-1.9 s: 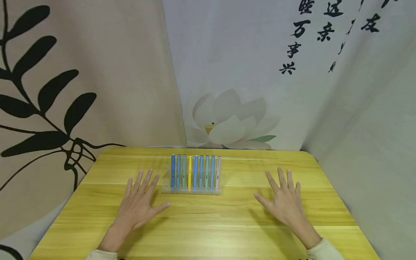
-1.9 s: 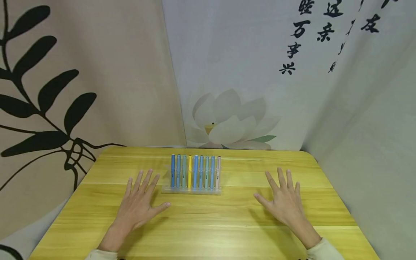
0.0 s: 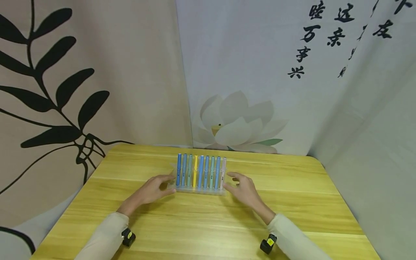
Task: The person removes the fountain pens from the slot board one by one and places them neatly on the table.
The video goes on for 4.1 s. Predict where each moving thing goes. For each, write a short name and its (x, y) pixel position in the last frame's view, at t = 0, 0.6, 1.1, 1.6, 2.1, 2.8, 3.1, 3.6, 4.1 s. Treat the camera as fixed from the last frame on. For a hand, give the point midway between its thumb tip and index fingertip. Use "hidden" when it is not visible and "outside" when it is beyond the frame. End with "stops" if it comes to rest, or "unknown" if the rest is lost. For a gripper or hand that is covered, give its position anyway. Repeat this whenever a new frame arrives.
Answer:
pale pink fountain pen: (223, 174) (223, 174) (223, 175) (223, 173) (227, 170) (241, 175) (246, 177) (249, 182) (250, 189)
right hand: (221, 178) (219, 177) (218, 177) (219, 175) (223, 171) (236, 176) (241, 179) (245, 183) (247, 189)

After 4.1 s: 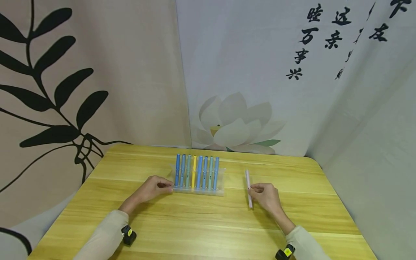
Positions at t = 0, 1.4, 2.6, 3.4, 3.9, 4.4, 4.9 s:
pale pink fountain pen: (249, 189) (249, 198) stops
blue fountain pen: (216, 174) (216, 174) (216, 174) (216, 174) (216, 173) (222, 169) (236, 170)
right hand: (245, 189) (245, 185) (215, 178) (210, 179) (211, 177) (217, 173) (230, 173)

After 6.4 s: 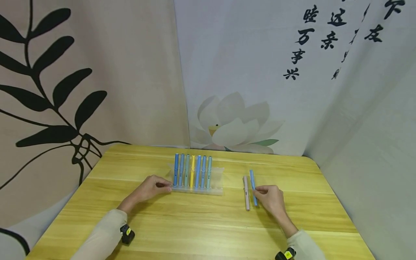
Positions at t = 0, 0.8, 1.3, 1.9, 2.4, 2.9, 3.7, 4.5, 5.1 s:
blue fountain pen: (254, 188) (252, 193) (252, 197) stops
light teal fountain pen: (209, 173) (209, 173) (209, 173) (209, 173) (209, 173) (209, 173) (209, 173) (216, 169) (231, 170)
right hand: (250, 190) (249, 194) (247, 185) (229, 176) (214, 177) (206, 179) (205, 178) (212, 174) (227, 175)

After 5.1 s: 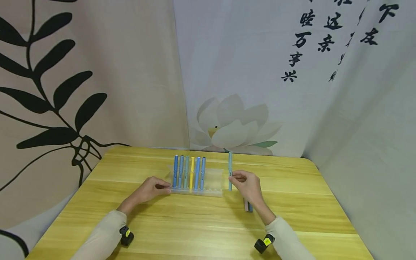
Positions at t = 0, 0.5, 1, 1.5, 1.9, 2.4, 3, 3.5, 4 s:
light teal fountain pen: (230, 171) (244, 176) (253, 181) (257, 186) (257, 191) (256, 194) (255, 198) stops
right hand: (226, 176) (239, 180) (249, 184) (254, 189) (254, 193) (253, 195) (254, 193) (243, 181) (223, 178)

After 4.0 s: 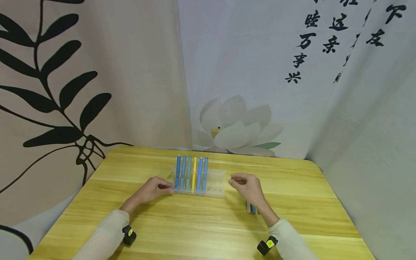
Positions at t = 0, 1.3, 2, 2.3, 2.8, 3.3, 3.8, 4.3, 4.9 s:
blue fountain pen: (205, 175) (205, 175) (206, 172) (207, 170) (215, 171) (228, 172) (242, 174) (255, 179) (264, 187)
right hand: (225, 179) (201, 179) (201, 177) (202, 173) (210, 174) (223, 175) (237, 177) (250, 181) (260, 187)

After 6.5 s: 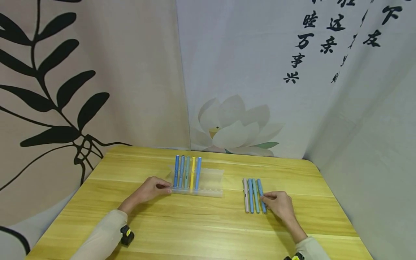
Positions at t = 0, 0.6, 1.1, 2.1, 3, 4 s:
right hand: (258, 196) (254, 185) (239, 179) (203, 178) (193, 179) (196, 173)

